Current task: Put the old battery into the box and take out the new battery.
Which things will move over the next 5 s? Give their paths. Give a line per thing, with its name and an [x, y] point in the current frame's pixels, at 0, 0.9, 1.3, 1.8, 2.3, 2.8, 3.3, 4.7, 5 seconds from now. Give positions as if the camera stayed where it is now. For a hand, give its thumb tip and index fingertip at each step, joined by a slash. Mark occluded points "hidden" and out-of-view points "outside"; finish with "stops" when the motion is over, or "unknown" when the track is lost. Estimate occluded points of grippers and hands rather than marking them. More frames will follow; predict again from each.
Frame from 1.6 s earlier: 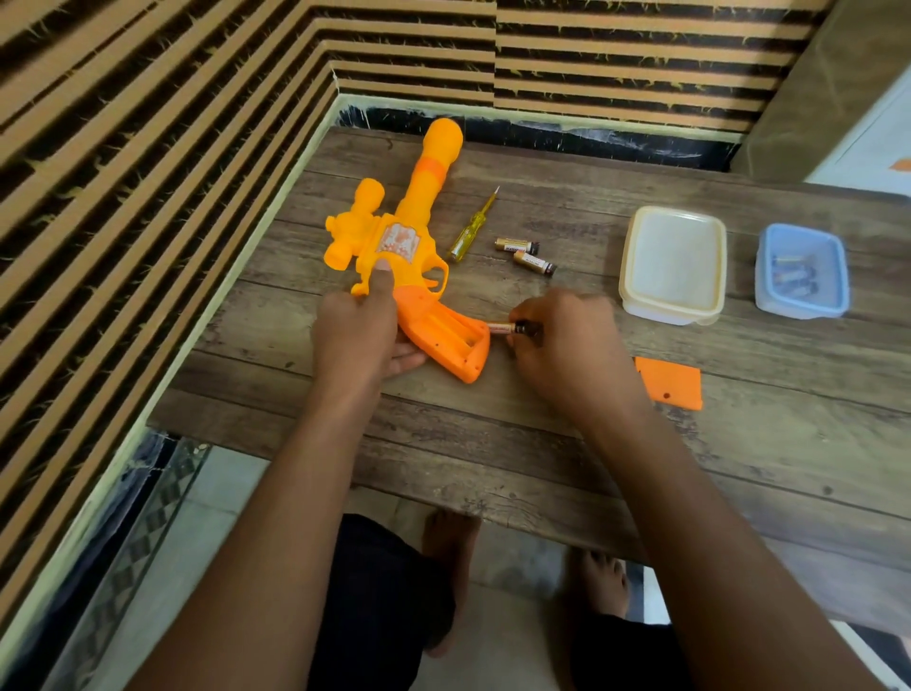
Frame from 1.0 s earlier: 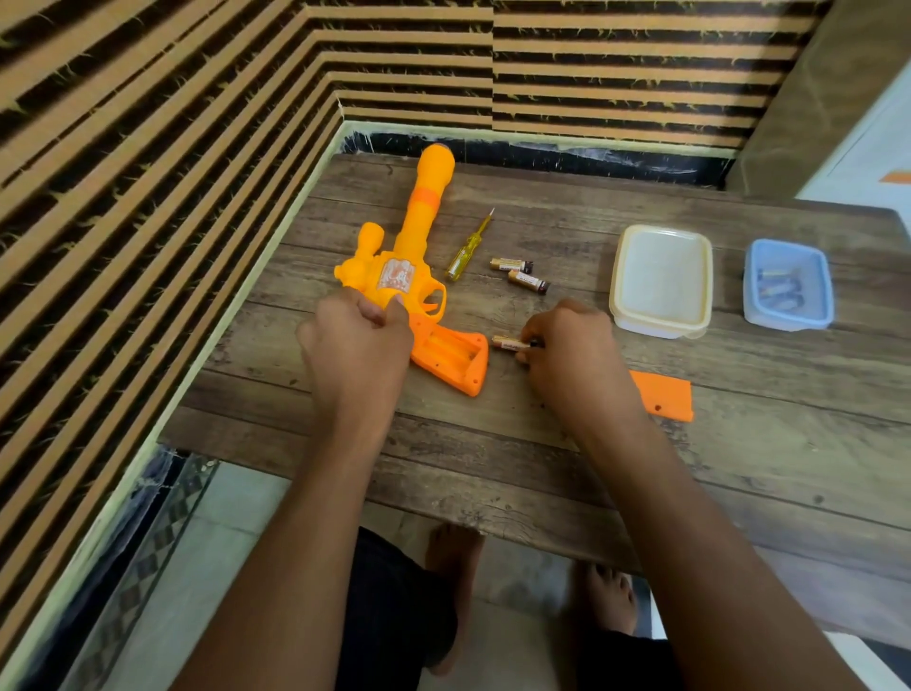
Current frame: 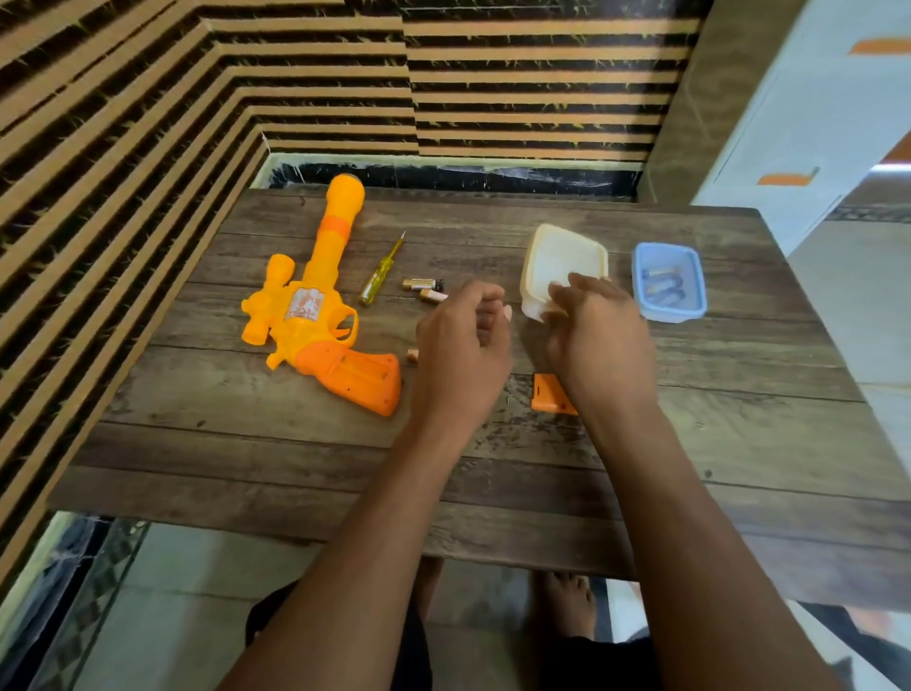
larger white plastic box: [558, 281] [473, 268] [474, 274] [456, 265] [458, 268] [463, 285] [522, 302] [528, 325] [528, 325]
beige translucent lid: [567, 266] [485, 240] [489, 238] [468, 234] [470, 242] [484, 246] [526, 259] [509, 241] [478, 223]
left hand: [500, 302]/[501, 295] [480, 268]/[468, 244] [474, 268]/[470, 245] [444, 255]/[455, 254] [444, 257]/[456, 258] [430, 259]/[467, 270] [491, 271]/[514, 280] [439, 346]/[440, 293] [439, 357]/[443, 281]
right hand: [545, 317]/[552, 300] [527, 274]/[516, 264] [531, 269]/[516, 283] [530, 300]/[504, 262] [527, 307]/[505, 266] [561, 286]/[529, 239] [589, 281]/[572, 254] [566, 264]/[558, 252] [522, 232]/[510, 227]

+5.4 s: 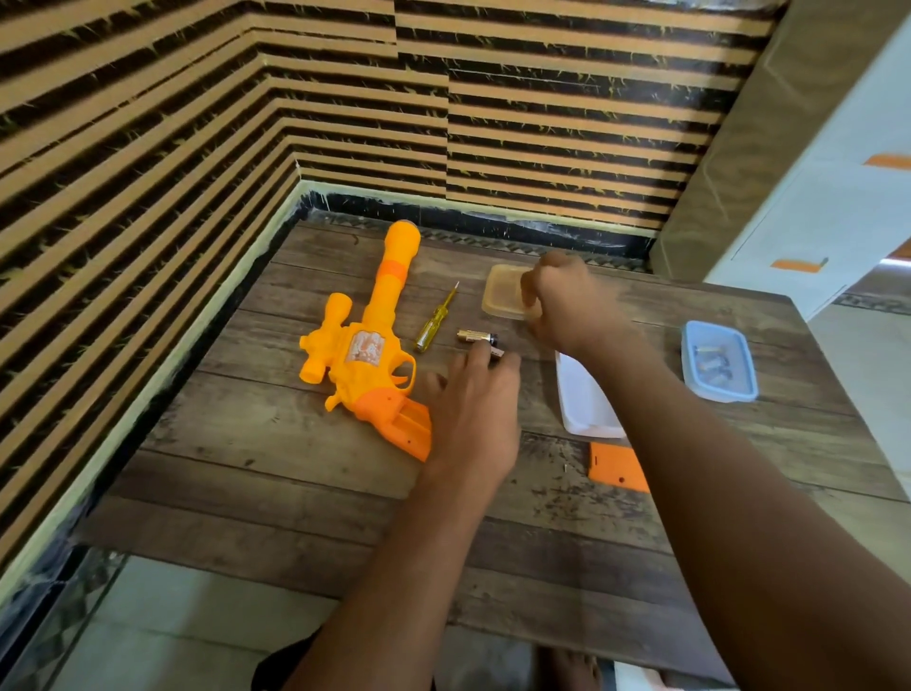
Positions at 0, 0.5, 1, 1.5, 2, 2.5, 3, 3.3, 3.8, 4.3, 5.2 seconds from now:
larger white plastic box: [589, 398] [592, 367] [598, 382] [600, 383] [598, 384] [607, 387] [598, 385] [605, 389] [595, 384] [596, 385] [589, 387]
beige translucent lid: [510, 292] [521, 296] [521, 296] [521, 296] [521, 296] [521, 296] [521, 296] [521, 296] [530, 305] [531, 314] [586, 378]
bunch of black and copper AA batteries: [481, 343] [488, 349] [496, 357] [530, 362] [567, 369] [607, 376] [599, 392] [593, 400] stops
left hand: [490, 400]/[510, 344] [498, 401]/[508, 338] [507, 380]/[506, 348] [535, 377]/[534, 338] [514, 365]/[508, 349] [604, 372]/[594, 380] [605, 398]/[610, 384] [611, 367]/[608, 356] [537, 338]/[522, 348] [547, 336]/[523, 343] [581, 395]/[564, 371]
right hand: [537, 325]/[537, 296] [571, 390]/[574, 379] [614, 403]/[619, 379] [625, 401]/[625, 369] [626, 396]/[639, 357] [642, 409]/[642, 400] [647, 413]/[641, 395] [645, 408]/[642, 395] [642, 405]/[640, 380] [658, 401]/[644, 380] [629, 392]/[630, 385]

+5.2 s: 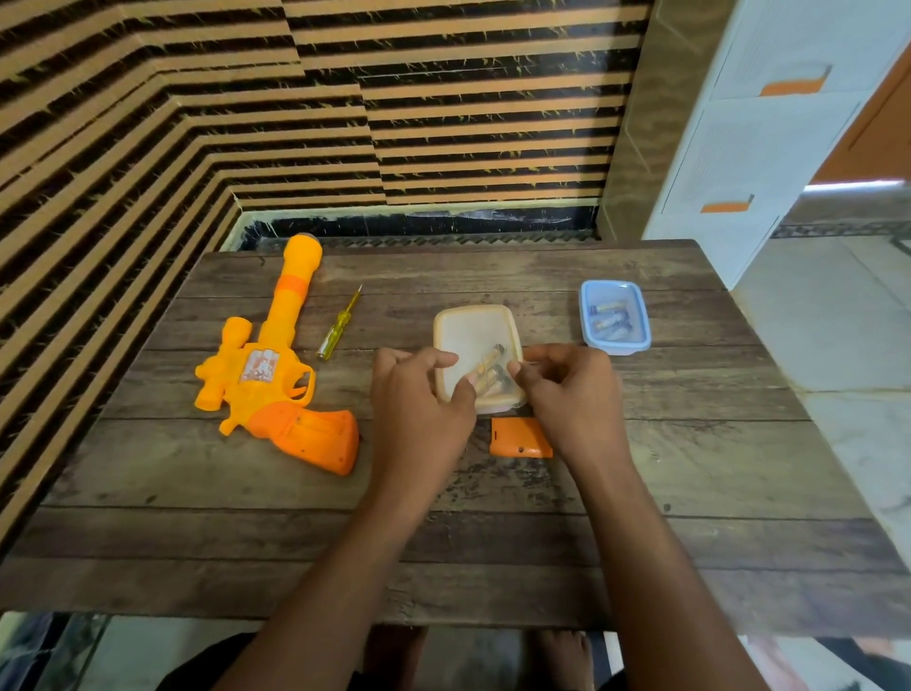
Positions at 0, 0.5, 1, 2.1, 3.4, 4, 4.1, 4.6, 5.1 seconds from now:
larger white plastic box: [480, 363] [423, 346] [478, 385] [425, 357] [437, 308] stops
beige translucent lid: [478, 355] [446, 343] [494, 380] [446, 349] [450, 301] stops
small bluish-white plastic box: [613, 322] [613, 322] [613, 322] [613, 322] [613, 322] [621, 312] [625, 315] [507, 295] [463, 304]
blue translucent lid: [615, 313] [615, 313] [615, 313] [615, 313] [615, 313] [625, 302] [629, 305] [515, 280] [470, 287]
bunch of black and copper AA batteries: [488, 373] [463, 366] [497, 413] [466, 385] [481, 329] stops
left hand: [468, 373]/[450, 352] [398, 299]/[433, 344] [456, 321]/[478, 368] [426, 301]/[434, 322] [479, 339]/[448, 320] [473, 343]/[448, 322] [469, 339]/[446, 321] [474, 301]/[466, 283] [439, 292]/[450, 279]
right hand: [516, 360]/[521, 354] [498, 347]/[495, 349] [562, 312]/[548, 372] [485, 341]/[497, 313] [571, 380]/[573, 333] [616, 353]/[596, 308] [627, 360]/[607, 308] [538, 333]/[521, 299] [502, 335]/[492, 307]

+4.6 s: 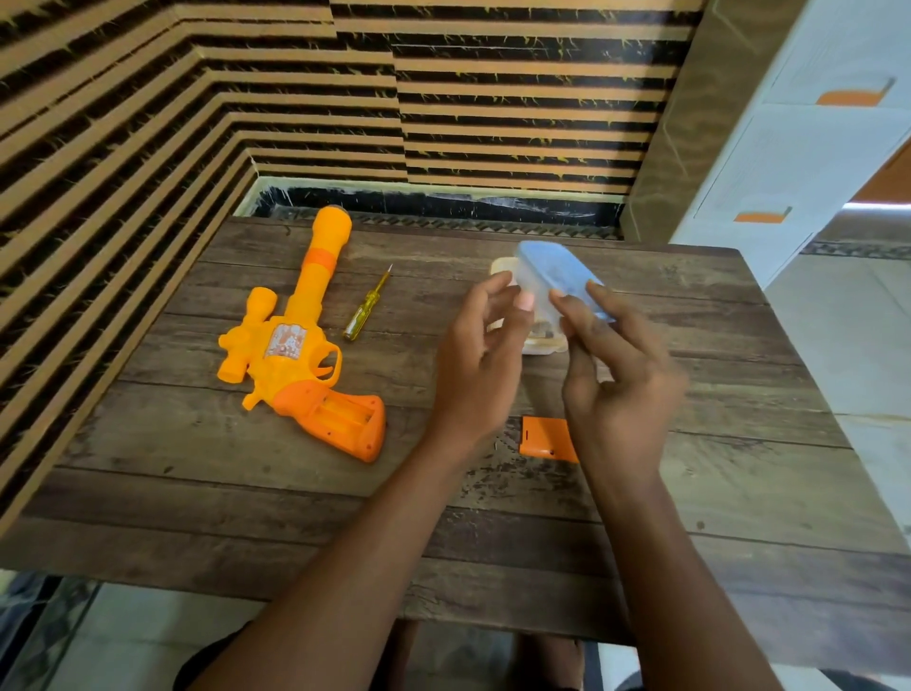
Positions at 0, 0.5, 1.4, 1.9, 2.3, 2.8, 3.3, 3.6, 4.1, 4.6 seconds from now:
small bluish-white plastic box: [555, 292] [505, 296] [489, 317] [482, 318] [466, 317] [466, 325] [479, 333] [492, 334] [536, 322] [640, 341]
blue translucent lid: [565, 276] [516, 279] [498, 297] [490, 297] [479, 297] [485, 289] [611, 301] [610, 330] [603, 324] [603, 324]
bunch of gold, white and black AA batteries: hidden hidden hidden hidden hidden [470, 320] [478, 335] [492, 337] [545, 320] [662, 380]
left hand: [523, 295]/[511, 275] [486, 282]/[498, 270] [463, 280]/[485, 283] [451, 288]/[491, 299] [442, 285]/[481, 298] [445, 282]/[477, 304] [464, 307]/[501, 325] [478, 306]/[514, 325] [513, 277]/[531, 300] [613, 297]/[606, 306]
right hand: [587, 335]/[575, 298] [550, 334]/[544, 303] [523, 336]/[524, 315] [540, 370]/[512, 311] [526, 355]/[495, 312] [556, 363]/[521, 301] [660, 332]/[646, 312] [648, 367]/[636, 338] [628, 300]/[613, 296] [684, 342]/[653, 319]

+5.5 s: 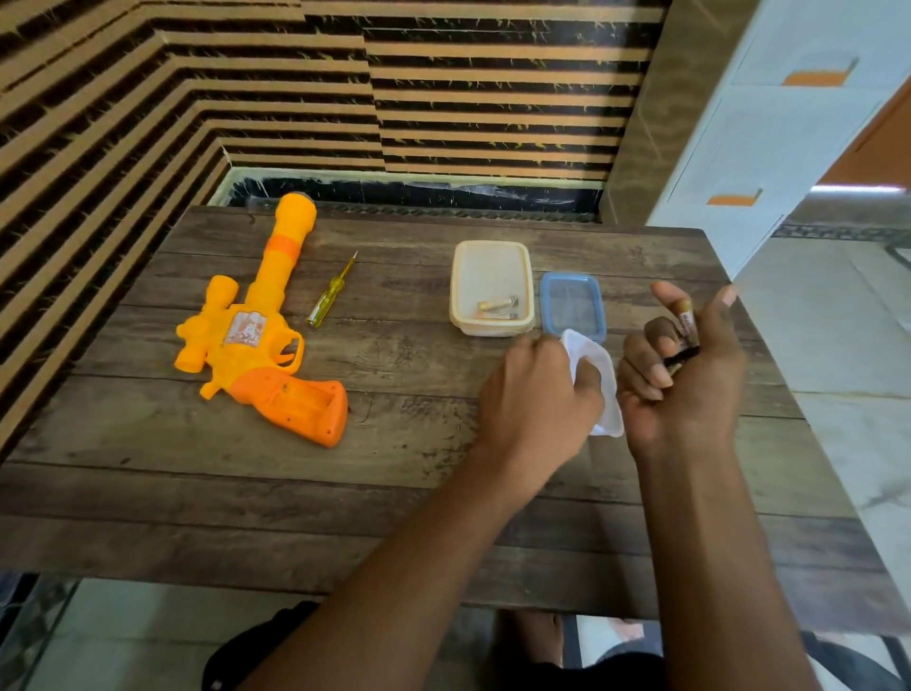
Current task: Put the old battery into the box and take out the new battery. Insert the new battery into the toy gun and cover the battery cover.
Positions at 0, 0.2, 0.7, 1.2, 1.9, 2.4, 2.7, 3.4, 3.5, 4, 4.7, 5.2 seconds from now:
orange and yellow toy gun: [249, 331] [249, 331] [249, 331] [249, 331] [252, 328] [260, 316] [261, 312] [264, 312] [264, 311] [266, 308] [272, 311] [279, 313]
small bluish-white plastic box: [592, 382] [596, 382] [562, 389] stops
bunch of gold, white and black AA batteries: [683, 338] [674, 344] [579, 345] [440, 366] [404, 372] [385, 388] [375, 393] [393, 361] [399, 364] [430, 369] [406, 369] [389, 369]
white and black AA battery: hidden hidden hidden hidden hidden hidden [334, 390] [325, 362] [325, 363] [317, 351] [325, 362] [321, 371]
left hand: [583, 353]/[560, 365] [586, 357]/[556, 370] [498, 324]/[504, 337] [315, 344]/[306, 337] [300, 341]/[189, 322] [300, 328]/[201, 322] [297, 326]/[204, 321] [295, 316]/[224, 328] [297, 314]/[229, 327] [294, 316]/[260, 327] [299, 315]/[244, 331] [308, 320]/[227, 326]
right hand: [722, 289]/[658, 288] [669, 314]/[646, 278] [591, 291]/[570, 307] [430, 318]/[414, 318] [369, 356]/[350, 350] [331, 384]/[343, 391] [329, 387]/[332, 382] [347, 339]/[331, 333] [353, 345]/[337, 340] [422, 330]/[393, 304] [390, 325]/[390, 329] [333, 368]/[360, 366]

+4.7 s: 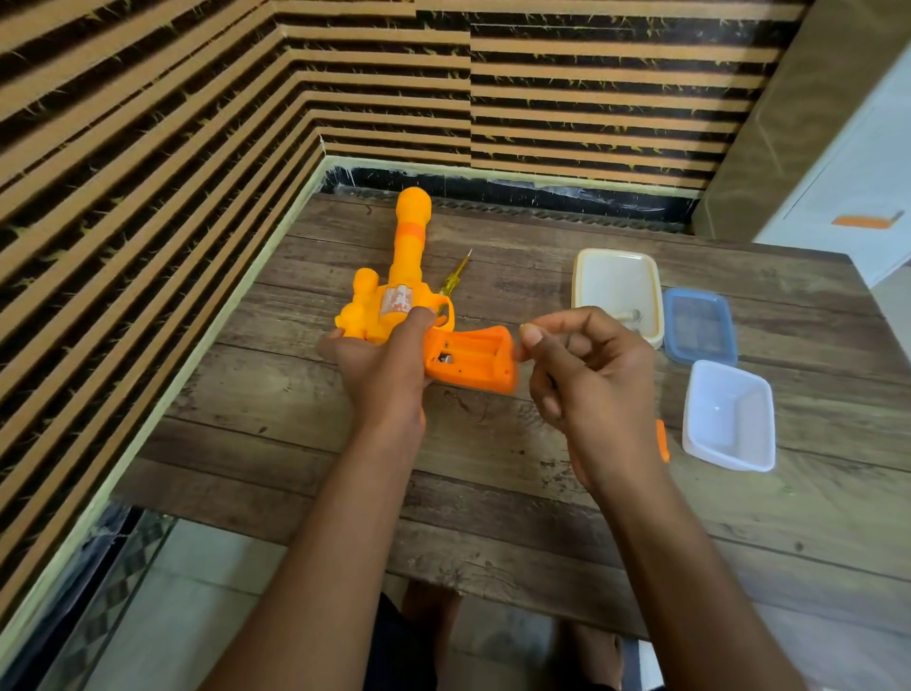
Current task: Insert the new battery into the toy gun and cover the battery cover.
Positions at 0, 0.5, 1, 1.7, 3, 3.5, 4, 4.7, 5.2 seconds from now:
orange and yellow toy gun: [401, 303] [409, 306] [407, 305] [409, 305] [411, 305] [416, 307] [421, 309] [424, 313] [426, 315]
bunch of gold, white and black AA batteries: [543, 377] [527, 375] [525, 384] [552, 377] [568, 379] [546, 333] [514, 369] [487, 359] [485, 374]
white and black AA battery: [446, 358] [459, 369] [458, 368] [476, 371] [483, 375] [487, 381] [485, 390] stops
left hand: [430, 310]/[371, 320] [437, 316]/[359, 314] [439, 315]/[359, 314] [442, 317]/[362, 314] [445, 316]/[368, 312] [454, 319]/[367, 313] [464, 322]/[384, 320] [445, 328]/[386, 326] [446, 327]/[387, 326]
right hand: [534, 332]/[532, 335] [472, 368]/[497, 369] [474, 370]/[488, 372] [494, 360]/[484, 358] [550, 375]/[564, 336] [540, 336]/[539, 302] [512, 378]/[498, 359] [491, 365]/[473, 346] [509, 365]/[474, 349]

